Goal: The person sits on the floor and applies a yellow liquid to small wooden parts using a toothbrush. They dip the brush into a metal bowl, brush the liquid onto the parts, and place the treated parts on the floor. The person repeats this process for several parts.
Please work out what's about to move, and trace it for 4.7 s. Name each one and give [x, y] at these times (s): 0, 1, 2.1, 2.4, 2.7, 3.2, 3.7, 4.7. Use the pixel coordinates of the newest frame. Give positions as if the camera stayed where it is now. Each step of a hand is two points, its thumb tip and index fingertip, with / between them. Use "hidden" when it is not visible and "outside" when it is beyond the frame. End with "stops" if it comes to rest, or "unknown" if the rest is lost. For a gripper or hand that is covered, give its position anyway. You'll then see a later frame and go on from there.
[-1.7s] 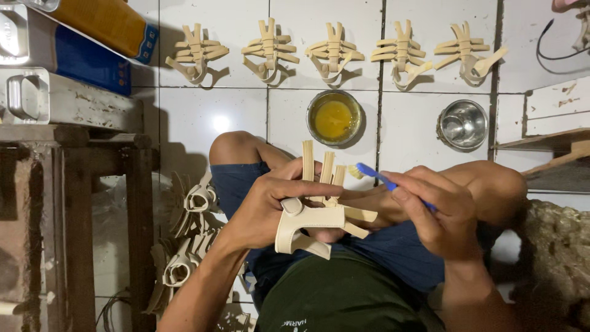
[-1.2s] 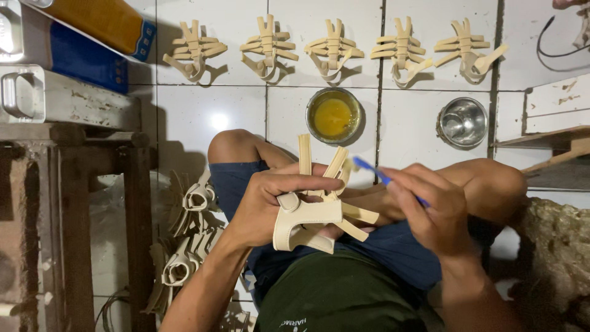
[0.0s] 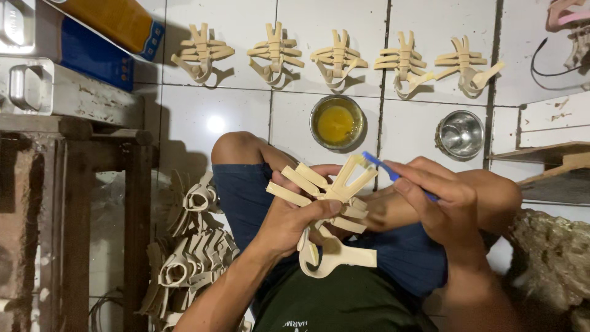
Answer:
blue toothbrush: [392, 173] [397, 180] [381, 159] [393, 181] [389, 168] [402, 164] [387, 163] [401, 167]
beige strappy sandal upper: [324, 207] [320, 210] [317, 187] [305, 178] [304, 181] [300, 175] [298, 170] [290, 128]
left hand: [335, 206]/[339, 175] [321, 204]/[340, 178] [308, 173]/[321, 158] [293, 165]/[321, 154] [292, 164]/[321, 152] [306, 168]/[320, 152] [303, 166]/[328, 156] [324, 143]/[311, 144]
right hand: [398, 181]/[388, 163] [405, 186]/[396, 170] [395, 178]/[391, 163] [406, 194]/[397, 175] [400, 183]/[393, 166] [414, 181]/[403, 165] [392, 170]/[391, 154] [415, 179]/[409, 162]

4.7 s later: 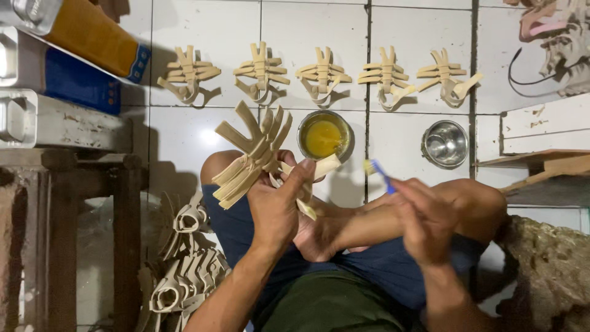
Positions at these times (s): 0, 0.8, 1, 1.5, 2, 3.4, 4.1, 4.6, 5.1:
blue toothbrush: [386, 183] [468, 149] [463, 152] [435, 152] [425, 151] [375, 146] [280, 176] [293, 184] [310, 197]
beige strappy sandal upper: [267, 161] [282, 146] [325, 125] outside [433, 1] [443, 5] stops
beige strappy sandal upper: hidden hidden hidden hidden hidden [199, 211] [257, 200] [289, 229] [304, 192]
left hand: [308, 165]/[296, 165] [299, 152]/[305, 149] [316, 122]/[329, 124] [425, 3]/[434, 3] [439, 15]/[438, 22] [183, 223]/[177, 222] [246, 215]/[229, 198] [281, 217]/[286, 209] [285, 194]/[292, 181]
right hand: [400, 194]/[394, 178] [469, 159]/[464, 146] [462, 163]/[455, 161] [436, 166]/[435, 157] [427, 167]/[428, 157] [376, 149]/[370, 146] [269, 199]/[264, 187] [294, 205]/[289, 200] [309, 201]/[303, 187]

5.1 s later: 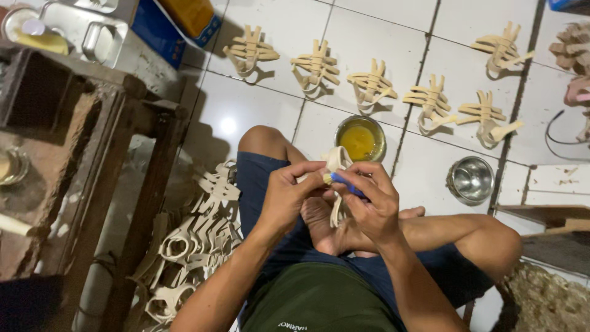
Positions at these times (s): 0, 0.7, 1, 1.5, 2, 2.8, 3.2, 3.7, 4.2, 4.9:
blue toothbrush: [346, 183] [388, 174] [408, 171] [379, 170] [369, 166] [390, 162] [395, 159] [384, 152] [384, 158] [374, 160]
beige strappy sandal upper: [502, 51] [502, 51] [502, 51] [502, 51] [506, 37] [300, 85] [222, 121] [220, 126] stops
beige strappy sandal upper: [337, 180] [197, 191] [204, 187] hidden hidden [193, 186] stops
beige strappy sandal upper: hidden hidden hidden hidden hidden hidden hidden hidden [223, 255] [337, 204]
left hand: [323, 174]/[330, 166] [211, 201]/[205, 193] [220, 174]/[210, 168] [504, 85]/[515, 63] [489, 35]/[495, 43] [291, 113]/[282, 104] [229, 139]/[213, 119] [221, 255]/[215, 247] [226, 261]/[216, 257] [319, 168]/[316, 149]
right hand: [343, 187]/[343, 171] [377, 181]/[380, 170] [396, 173]/[395, 167] [381, 172]/[377, 171] [373, 176]/[371, 175] [391, 173]/[389, 168] [398, 170]/[394, 168] [389, 163]/[383, 161] [390, 171]/[383, 168] [366, 187]/[359, 178]

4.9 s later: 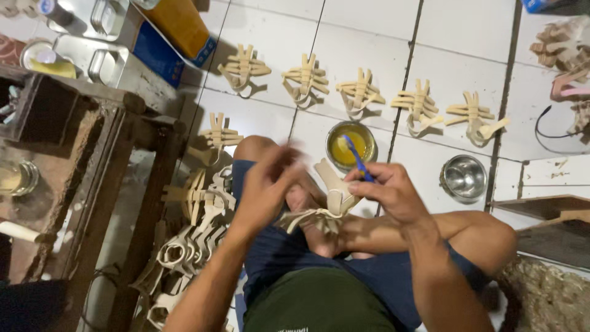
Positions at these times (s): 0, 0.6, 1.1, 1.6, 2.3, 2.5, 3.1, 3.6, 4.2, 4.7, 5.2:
blue toothbrush: [358, 160] [354, 162] [379, 159] [375, 156] [372, 164] [397, 175] [427, 158] [373, 173] [370, 180] [355, 147] [437, 154]
beige strappy sandal upper: [324, 203] [348, 168] [354, 178] [347, 183] [347, 174] [339, 168] [332, 194] [346, 225] [332, 200] [302, 192] [306, 176]
left hand: [302, 168]/[299, 151] [333, 157]/[341, 158] [340, 158]/[347, 151] [338, 178]/[346, 166] [339, 182]/[331, 158] [327, 170]/[328, 149] [331, 168]/[340, 162] [345, 180]/[351, 188] [328, 162]/[337, 164] [301, 160]/[305, 162] [298, 148]/[305, 142]
right hand: [351, 185]/[345, 178] [345, 173]/[348, 159] [360, 178]/[374, 152] [355, 180]/[376, 146] [353, 180]/[365, 167] [373, 174]/[385, 158] [392, 168]/[393, 159] [351, 183]/[362, 180] [376, 192]/[372, 172] [357, 150]/[356, 146] [446, 172]/[446, 161]

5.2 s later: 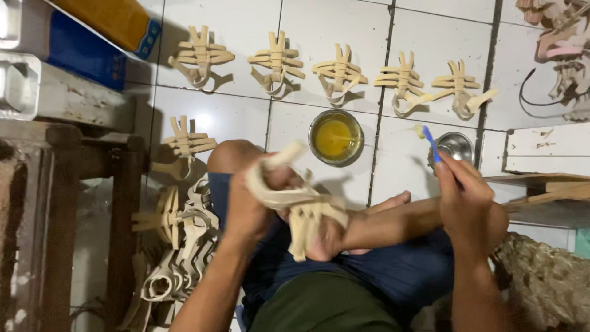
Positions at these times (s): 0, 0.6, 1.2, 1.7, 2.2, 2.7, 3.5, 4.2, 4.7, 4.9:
blue toothbrush: [433, 148] [377, 183] [423, 160] [392, 166] [415, 169] [409, 170] [368, 192] [388, 197] [409, 184] [405, 177]
beige strappy sandal upper: [297, 198] [329, 225] [339, 219] [349, 231] [344, 221] [345, 204] [346, 226] [343, 220] [350, 226] [354, 223]
left hand: [284, 168]/[290, 156] [332, 184]/[337, 171] [340, 237]/[348, 214] [342, 229]/[348, 212] [342, 246]/[353, 229] [309, 200]/[307, 168] [342, 231]/[343, 222] [338, 220]/[329, 227] [342, 231]/[346, 222] [350, 217]/[349, 211]
right hand: [444, 167]/[443, 155] [381, 192]/[381, 178] [414, 183]/[408, 163] [379, 199]/[380, 172] [404, 184]/[390, 178] [382, 191]/[379, 190] [358, 208]/[356, 203] [370, 220]/[375, 216] [389, 208]/[390, 192] [379, 204]/[378, 202]

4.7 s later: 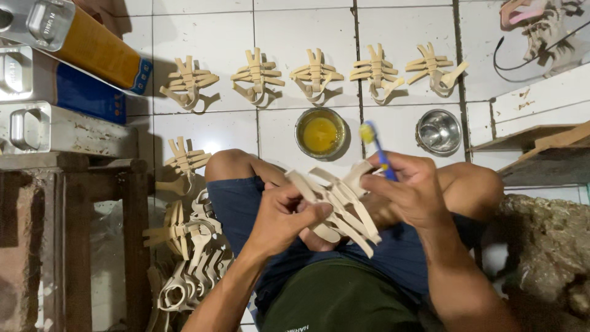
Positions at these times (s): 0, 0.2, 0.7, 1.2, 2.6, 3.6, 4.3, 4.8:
blue toothbrush: [381, 155] [377, 149] [376, 147] [372, 148] [382, 141] [389, 131] [370, 148] [379, 158]
beige strappy sandal upper: [334, 203] [336, 200] [334, 201] [330, 203] [336, 198] [319, 179] [307, 208] [319, 205]
left hand: [325, 208]/[329, 200] [330, 193]/[330, 189] [327, 187]/[326, 183] [343, 196]/[338, 189] [336, 197]/[334, 176] [300, 187]/[303, 175] [297, 174]/[303, 161] [315, 203]/[307, 182]
right hand: [367, 180]/[366, 166] [358, 179]/[357, 178] [352, 174]/[354, 175] [350, 176]/[350, 174] [357, 170]/[357, 164] [373, 158]/[367, 132] [380, 166]/[368, 145] [358, 186]/[356, 180]

